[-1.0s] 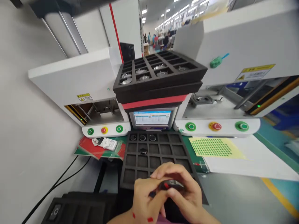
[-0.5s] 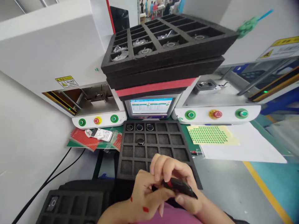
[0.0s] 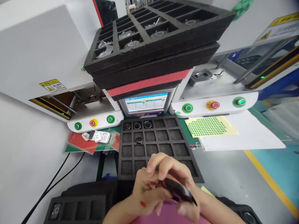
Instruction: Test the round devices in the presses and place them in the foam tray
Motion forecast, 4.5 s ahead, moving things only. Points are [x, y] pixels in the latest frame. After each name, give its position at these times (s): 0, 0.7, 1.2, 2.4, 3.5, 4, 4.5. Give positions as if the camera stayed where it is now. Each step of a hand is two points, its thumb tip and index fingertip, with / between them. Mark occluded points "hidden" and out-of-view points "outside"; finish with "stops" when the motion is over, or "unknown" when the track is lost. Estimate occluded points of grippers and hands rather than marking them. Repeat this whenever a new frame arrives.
round black device: [179, 191] [183, 204] [190, 179] [182, 183] outside outside outside
round black device: [139, 140] [139, 140] [139, 141] [142, 143] [164, 205] [170, 210] [171, 202]
right hand: outside/[162, 184] outside/[168, 191] [192, 198]/[181, 166] [176, 195]/[176, 172] outside/[171, 221] unknown

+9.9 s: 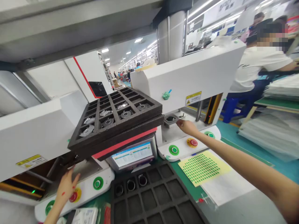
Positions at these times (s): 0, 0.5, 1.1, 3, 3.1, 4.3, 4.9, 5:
left hand: [85, 166]/[82, 161] outside unknown
right hand: [173, 127]/[174, 124] [141, 174]/[142, 168] [143, 177]/[146, 173] unknown

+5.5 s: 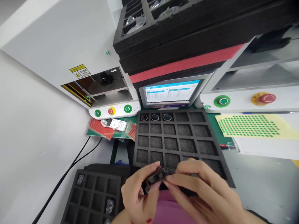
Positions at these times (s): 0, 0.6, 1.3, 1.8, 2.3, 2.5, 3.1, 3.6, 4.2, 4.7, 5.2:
round black device with clear film: [156, 177] [154, 176] [150, 172] [144, 173] [146, 177] [146, 176] [149, 170] [151, 172] [151, 175] stops
left hand: [155, 179]/[156, 167] [154, 177]/[156, 165] [150, 175]/[151, 164] [142, 173]/[141, 162] [146, 179]/[146, 166] [152, 179]/[150, 165] [156, 170]/[154, 162] [155, 168]/[156, 163] [155, 172]/[155, 166] [155, 173]/[156, 166] [156, 172]/[157, 168]
right hand: [176, 175]/[170, 181] [174, 180]/[165, 182] [169, 180]/[160, 181] [175, 178]/[167, 180] [162, 171]/[159, 179] [163, 171]/[158, 178] [163, 168]/[157, 174] [166, 175]/[162, 176] [165, 177]/[161, 178] [171, 189]/[155, 180] [173, 189]/[158, 182]

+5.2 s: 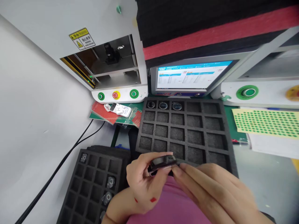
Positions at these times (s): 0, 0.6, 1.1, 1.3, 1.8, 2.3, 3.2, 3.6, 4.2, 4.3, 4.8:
round black device with clear film: [162, 164] [164, 168] [166, 170] [165, 170] [167, 170] [166, 170] [168, 171] [168, 172] [164, 164] [165, 164] [170, 159]
left hand: [168, 161]/[170, 157] [168, 168]/[170, 160] [169, 170]/[171, 162] [169, 172]/[172, 162] [170, 172]/[172, 162] [170, 171]/[174, 162] [169, 174]/[172, 164] [170, 176]/[172, 166] [158, 168]/[167, 159] [161, 167]/[168, 158] [173, 165]/[181, 161]
right hand: [191, 182]/[172, 172] [187, 174]/[179, 174] [188, 174]/[181, 177] [187, 173]/[178, 175] [190, 172]/[181, 176] [190, 171]/[181, 179] [188, 178]/[181, 178] unknown

